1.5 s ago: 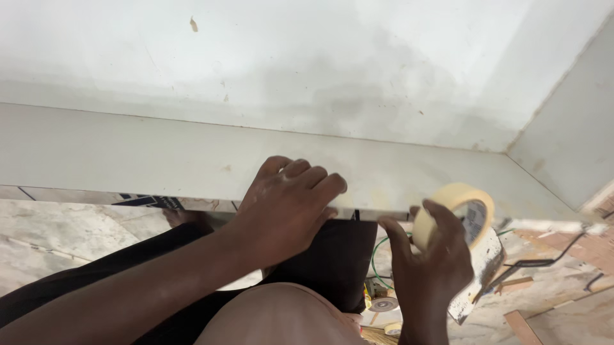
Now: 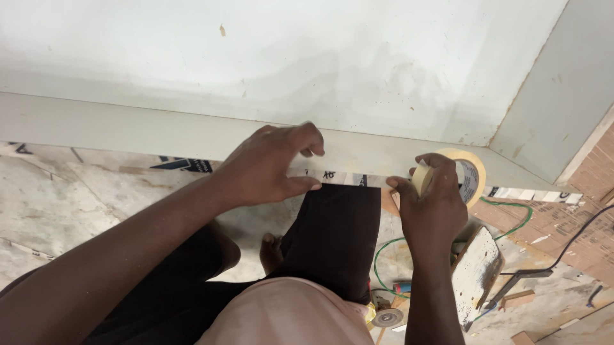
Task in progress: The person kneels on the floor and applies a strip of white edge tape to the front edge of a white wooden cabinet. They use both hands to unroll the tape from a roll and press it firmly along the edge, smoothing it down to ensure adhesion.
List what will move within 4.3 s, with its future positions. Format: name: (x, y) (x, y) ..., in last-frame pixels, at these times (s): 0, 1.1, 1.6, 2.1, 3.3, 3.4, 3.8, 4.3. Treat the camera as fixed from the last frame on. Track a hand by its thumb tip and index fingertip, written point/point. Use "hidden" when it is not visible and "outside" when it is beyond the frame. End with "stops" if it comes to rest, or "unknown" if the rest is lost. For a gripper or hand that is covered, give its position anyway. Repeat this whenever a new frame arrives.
cream masking tape roll: (453, 179) (410, 144) (379, 144) (370, 145) (330, 166) (276, 185) (180, 206) (195, 190)
left hand: (316, 188)/(316, 154) (152, 203)/(151, 180) (202, 181)/(193, 159) (240, 171)/(211, 148) (176, 130)/(157, 150) (173, 140)/(169, 151) (184, 182)/(181, 175) (178, 172)/(170, 166)
right hand: (390, 175)/(425, 161) (345, 148)/(380, 124) (319, 150)/(350, 123) (313, 149)/(342, 125) (301, 169)/(340, 148) (260, 195)/(289, 160) (168, 205)/(201, 162) (229, 172)/(271, 160)

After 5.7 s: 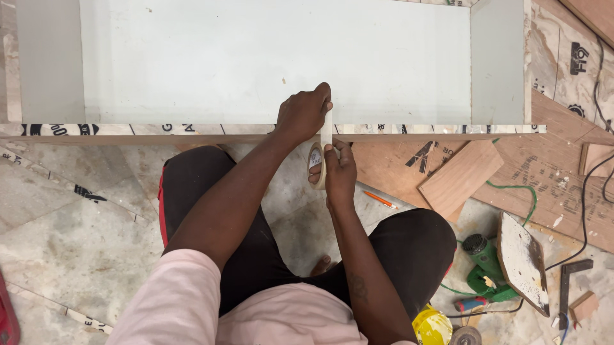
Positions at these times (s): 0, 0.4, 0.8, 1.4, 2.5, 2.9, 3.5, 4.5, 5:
cream masking tape roll: (318, 166) (315, 163) (313, 163) (315, 156) (318, 161) (311, 159) (315, 185) (307, 169) (309, 168)
left hand: (330, 103)/(323, 103) (328, 97)/(321, 98) (328, 95)/(321, 97) (325, 103)/(321, 105) (323, 133)/(321, 121) (322, 128)/(324, 122) (326, 144)/(326, 108) (321, 116)/(309, 118) (324, 114)/(312, 117)
right hand: (329, 145)/(328, 140) (326, 143)/(323, 139) (325, 140)/(320, 142) (325, 130)/(318, 139) (325, 134)/(318, 135) (329, 138)/(322, 135) (316, 169)/(324, 162) (315, 149)/(316, 145) (318, 148)/(316, 145)

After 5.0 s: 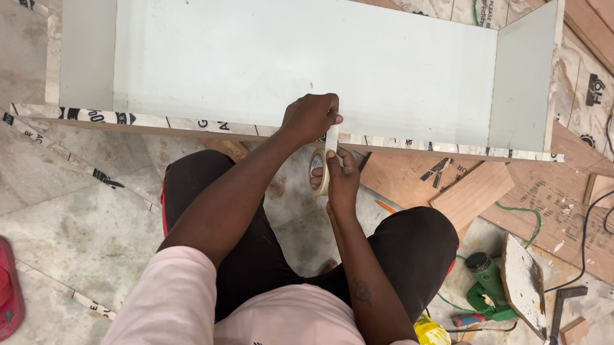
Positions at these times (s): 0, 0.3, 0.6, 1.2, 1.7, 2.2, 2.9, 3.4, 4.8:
cream masking tape roll: (319, 172) (318, 170) (319, 167) (320, 168) (321, 170) (312, 161) (324, 171) (322, 178) (299, 186)
left hand: (341, 118)/(328, 119) (341, 116)/(328, 116) (341, 115)/(330, 115) (339, 129)/(327, 121) (334, 143)/(327, 131) (331, 139)/(323, 126) (322, 124)/(331, 121) (331, 162)/(320, 143) (313, 125)/(307, 125)
right hand: (331, 152)/(329, 148) (330, 150)/(326, 148) (330, 147)/(326, 147) (328, 139)/(325, 144) (328, 146)/(325, 143) (326, 139)/(321, 135) (343, 151)/(340, 152) (320, 166)/(332, 151) (309, 168)/(303, 166)

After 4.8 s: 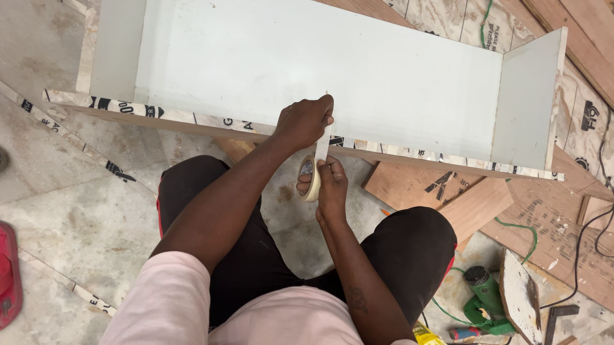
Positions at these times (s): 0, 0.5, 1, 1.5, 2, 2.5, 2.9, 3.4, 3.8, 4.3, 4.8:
cream masking tape roll: (309, 178) (309, 179) (309, 179) (314, 176) (315, 176) (314, 176) (306, 177) (277, 193) (292, 190) (335, 201) (356, 202)
left hand: (330, 117)/(323, 117) (330, 115)/(323, 115) (327, 115)/(321, 114) (327, 140)/(315, 133) (329, 154)/(328, 137) (326, 152)/(323, 142) (317, 140)/(322, 134) (302, 139)/(301, 124) (316, 147)/(312, 131) (343, 148)/(341, 131) (228, 147)/(226, 141)
right hand: (322, 161)/(315, 158) (321, 159)/(315, 160) (322, 155)/(315, 160) (323, 150)/(314, 157) (326, 149)/(318, 149) (326, 153)/(321, 150) (324, 160)/(318, 157) (284, 169)/(283, 168) (299, 170)/(300, 165) (350, 186)/(350, 183) (371, 189)/(371, 187)

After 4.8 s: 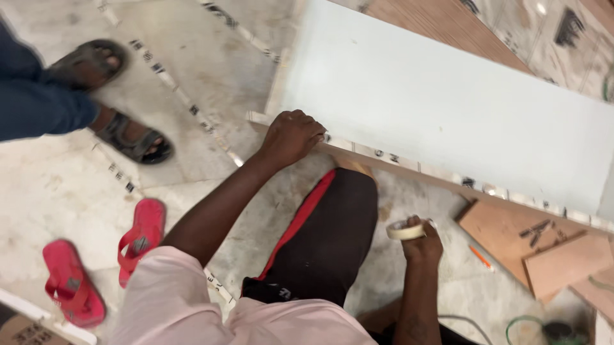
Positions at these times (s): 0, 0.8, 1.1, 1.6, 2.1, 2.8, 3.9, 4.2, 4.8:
cream masking tape roll: (407, 229) (409, 229) (405, 226) (397, 205) (391, 199) (375, 196) (375, 183) stops
left hand: (321, 139)/(320, 134) (263, 121)/(258, 111) (258, 114)/(253, 111) (352, 183)/(358, 167) (400, 186)/(394, 181) (418, 143)/(412, 138) (399, 155)/(387, 146) (400, 154)/(390, 145) (403, 163)/(408, 148)
right hand: (426, 222)/(426, 219) (430, 223)/(429, 219) (422, 218)/(425, 215) (390, 204)/(409, 187) (388, 200)/(421, 182) (393, 184)/(389, 176) (393, 166)/(385, 170) (393, 164)/(385, 166) (398, 166)/(394, 159)

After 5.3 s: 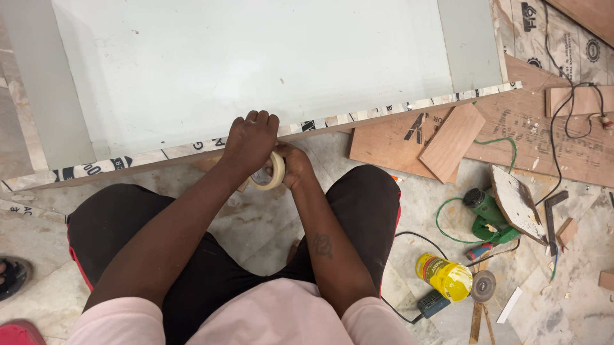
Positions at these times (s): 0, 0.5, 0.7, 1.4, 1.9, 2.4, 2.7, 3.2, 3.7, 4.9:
cream masking tape roll: (267, 171) (281, 176) (275, 189) (273, 189) (266, 190) (268, 192) (269, 190) (272, 186) (270, 184) (263, 189)
left hand: (269, 145)/(267, 132) (266, 138)/(268, 130) (267, 147)/(270, 121) (277, 168)/(270, 165) (268, 130)/(262, 131) (266, 129)/(260, 128) (275, 147)/(267, 144) (281, 150)/(269, 151) (267, 158)/(264, 149) (267, 171)/(255, 156)
right hand: (275, 144)/(266, 143) (285, 152)/(286, 150) (278, 170)/(282, 165) (269, 175)/(283, 159) (271, 169)/(268, 172) (273, 166)/(270, 172) (271, 163)/(268, 171) (270, 159)/(268, 167) (276, 160)/(273, 157) (259, 180)/(271, 161)

